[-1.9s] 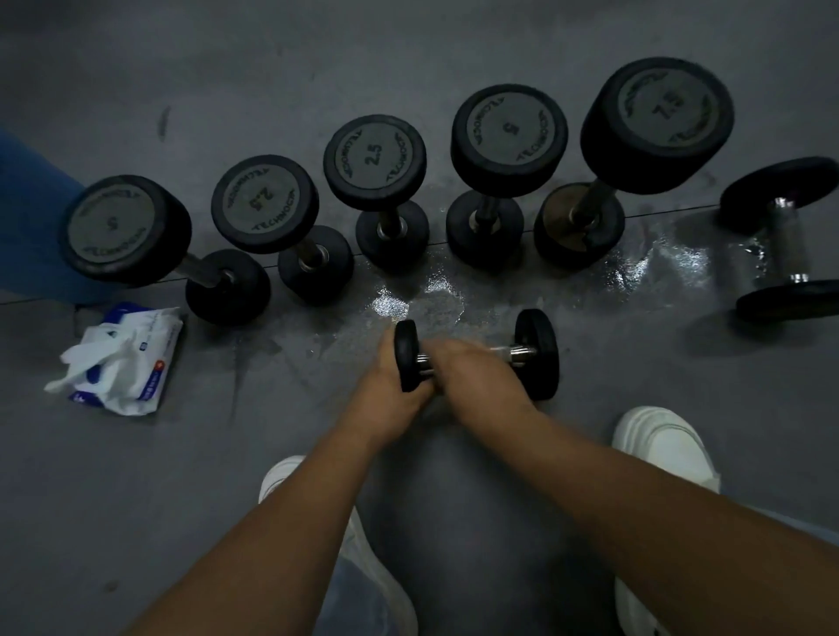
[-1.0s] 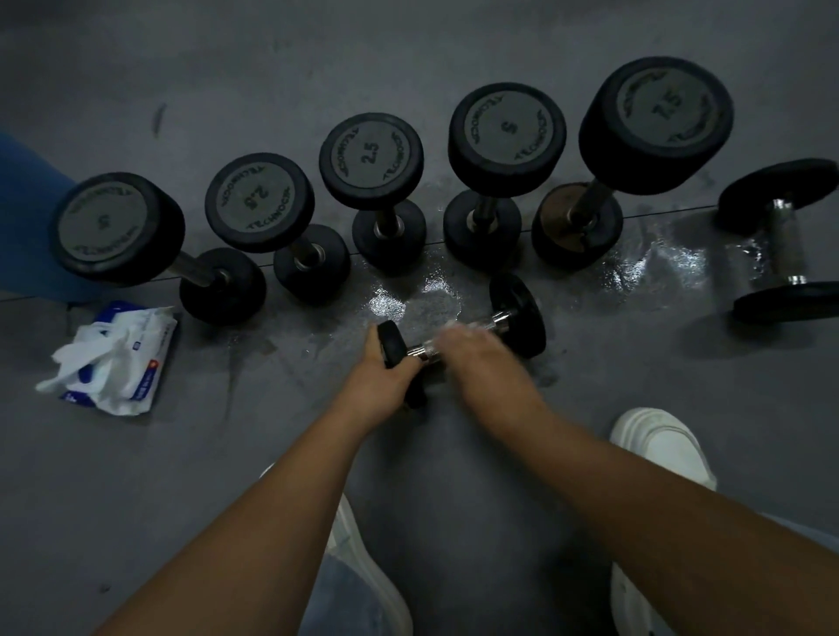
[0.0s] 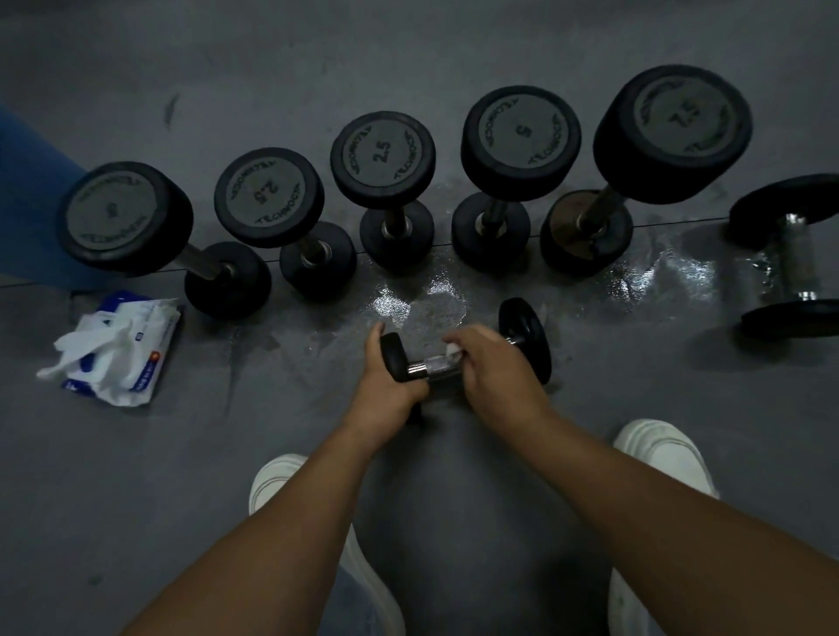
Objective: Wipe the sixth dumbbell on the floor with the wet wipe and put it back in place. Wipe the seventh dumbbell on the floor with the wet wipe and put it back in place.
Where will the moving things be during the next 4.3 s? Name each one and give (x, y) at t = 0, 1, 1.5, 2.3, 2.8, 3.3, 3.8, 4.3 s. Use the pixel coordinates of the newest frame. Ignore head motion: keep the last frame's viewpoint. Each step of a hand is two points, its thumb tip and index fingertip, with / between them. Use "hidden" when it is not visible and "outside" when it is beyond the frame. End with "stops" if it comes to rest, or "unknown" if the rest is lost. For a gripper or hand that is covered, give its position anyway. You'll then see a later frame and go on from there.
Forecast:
small black 2.5 dumbbell: (465, 358) (439, 383) (677, 304) (773, 219) (724, 228) stops
small black 2.5 dumbbell: (797, 257) (797, 257) (797, 257) (797, 257) (802, 254) (762, 268) (665, 381) (500, 389)
crumpled white wet wipe: (454, 351) (605, 329) outside outside outside outside (702, 416) (473, 399)
left hand: (425, 389)/(391, 321) (484, 448)/(498, 329) (766, 365)/(794, 208) (831, 264)/outside (837, 333)/outside (795, 309)/(806, 297) (603, 454)/(630, 437) (436, 435)/(442, 422)
right hand: (464, 358)/(441, 342) (573, 395)/(573, 322) outside outside outside outside (732, 414)/(699, 397) (503, 437)/(470, 402)

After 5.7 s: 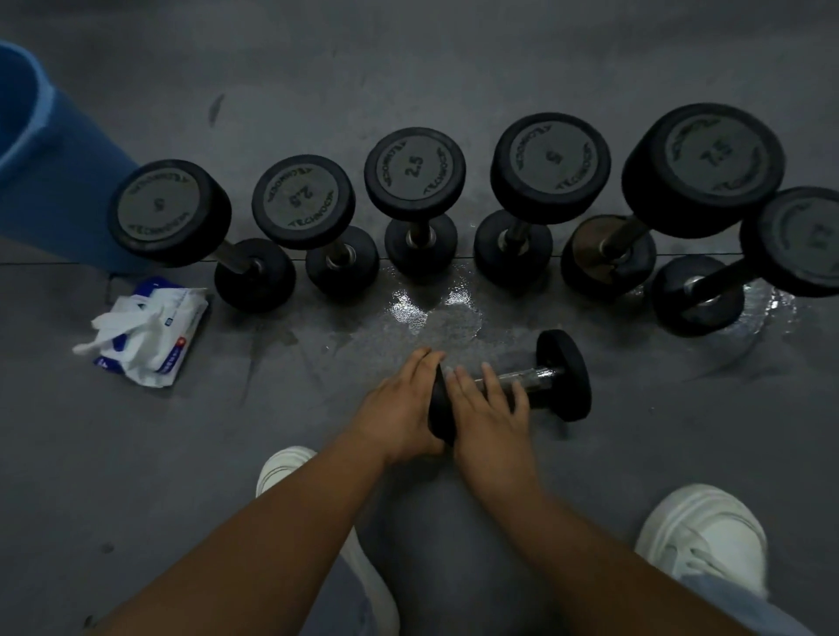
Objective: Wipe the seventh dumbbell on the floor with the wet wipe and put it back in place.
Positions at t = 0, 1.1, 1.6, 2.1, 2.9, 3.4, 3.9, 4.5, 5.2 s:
crumpled white wet wipe: hidden (471, 414) (473, 413) (449, 384) (449, 381) (472, 410) (470, 407) (448, 369) (470, 409)
right hand: (464, 430)/(454, 378) (456, 420)/(452, 407) (448, 418)/(445, 406) (462, 423)/(451, 391) (457, 400)/(446, 383) (455, 415)/(447, 400) (452, 409)/(444, 399) (459, 400)/(448, 372) (454, 413)/(452, 405)

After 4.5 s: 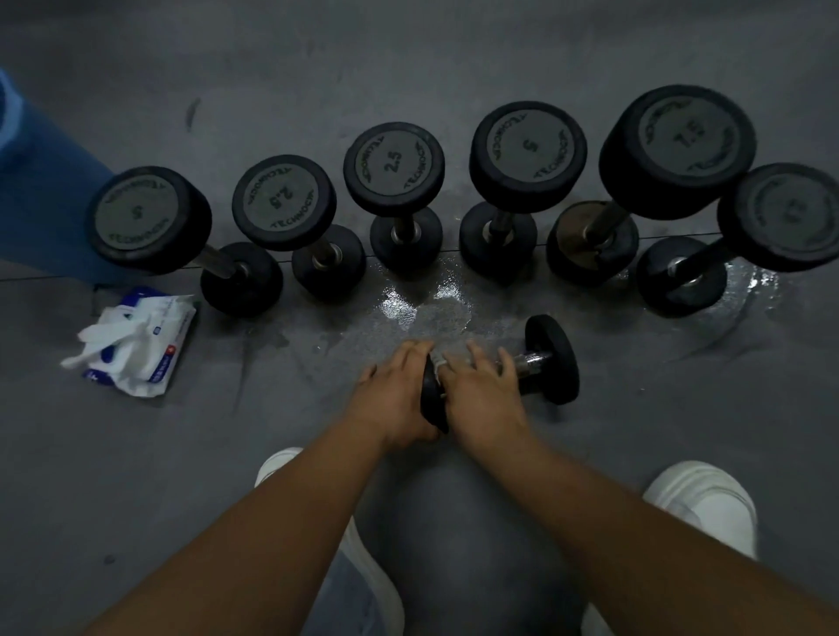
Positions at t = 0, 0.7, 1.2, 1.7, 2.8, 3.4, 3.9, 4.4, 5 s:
crumpled white wet wipe: (439, 363) (462, 401) (449, 408) (457, 396) (450, 368) (455, 364) (458, 419) (457, 412) (451, 367)
right hand: (451, 393)/(440, 366) (447, 407)/(444, 399) (440, 397)/(415, 400) (450, 398)/(433, 400) (448, 398)/(438, 385) (448, 388)/(438, 375) (449, 410)/(444, 407) (454, 417)/(445, 404) (458, 422)/(439, 384)

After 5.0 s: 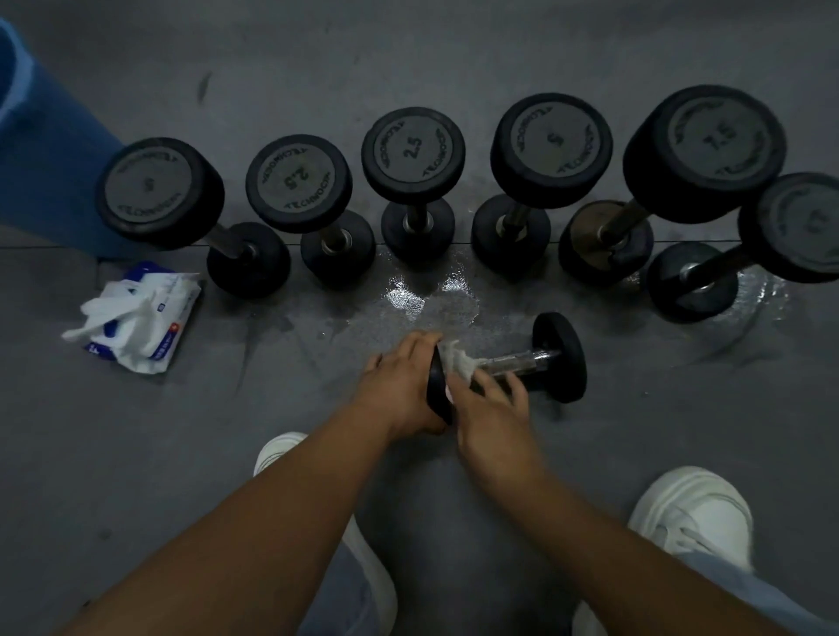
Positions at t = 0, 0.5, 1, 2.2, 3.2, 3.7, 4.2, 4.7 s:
crumpled white wet wipe: (459, 361) (459, 344) (458, 395) (452, 364) (461, 399) (462, 395) (456, 366) (537, 369)
right hand: (464, 416)/(446, 376) (445, 386)/(439, 338) (449, 396)/(447, 387) (452, 373)/(450, 369) (456, 395)/(447, 394) (462, 400)/(449, 390) (441, 371)/(442, 371) (537, 367)/(543, 370)

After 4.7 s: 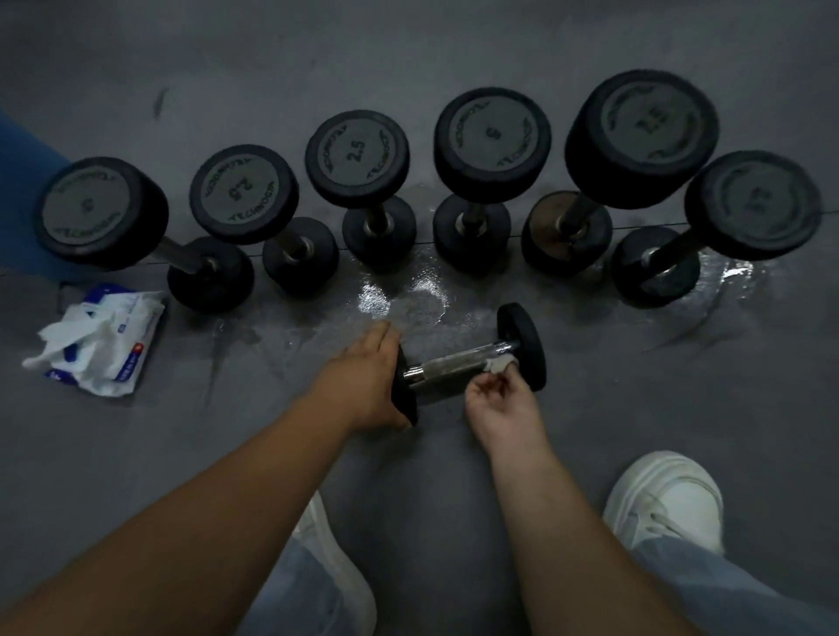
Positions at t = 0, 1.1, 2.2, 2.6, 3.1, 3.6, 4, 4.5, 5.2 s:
crumpled white wet wipe: (499, 365) (490, 409) hidden hidden (491, 335) (493, 380) (495, 367) (487, 358) (485, 362)
right hand: (500, 362)/(504, 365) (497, 409)/(496, 405) (496, 373)/(497, 331) (477, 352)/(477, 336) (502, 362)/(499, 331) (486, 381)/(496, 370) (474, 386)/(488, 362) (491, 354)/(490, 351) (496, 343)/(492, 350)

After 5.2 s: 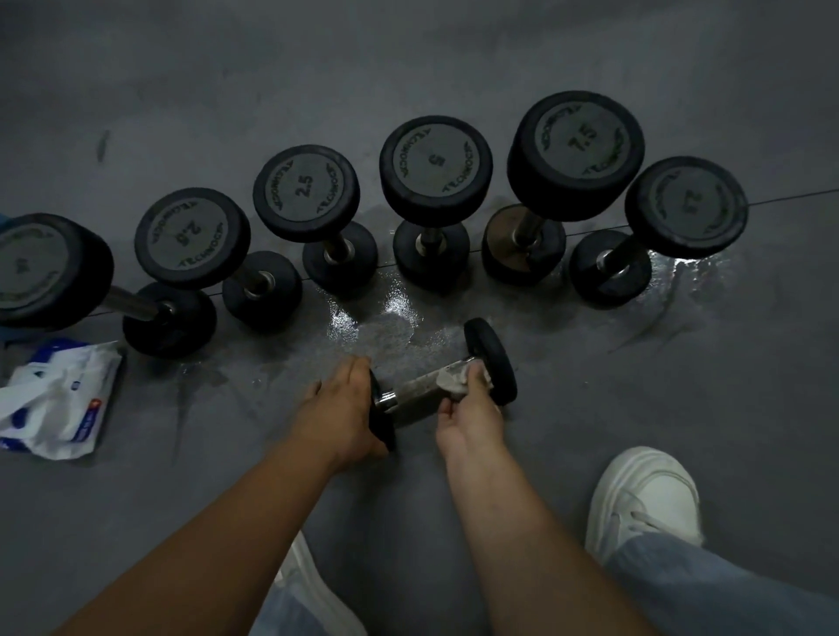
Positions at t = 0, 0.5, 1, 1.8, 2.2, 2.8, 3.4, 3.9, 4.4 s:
crumpled white wet wipe: (458, 379) (451, 388) (451, 329) (444, 351) (461, 349) (470, 393) (444, 343) (410, 365) (409, 359)
right hand: (466, 359)/(463, 366) (461, 385)/(457, 370) (442, 371)/(427, 341) (438, 392)/(438, 375) (450, 376)/(449, 378) (470, 395)/(472, 380) (442, 375)/(420, 364) (415, 395)/(405, 395) (413, 397)/(400, 392)

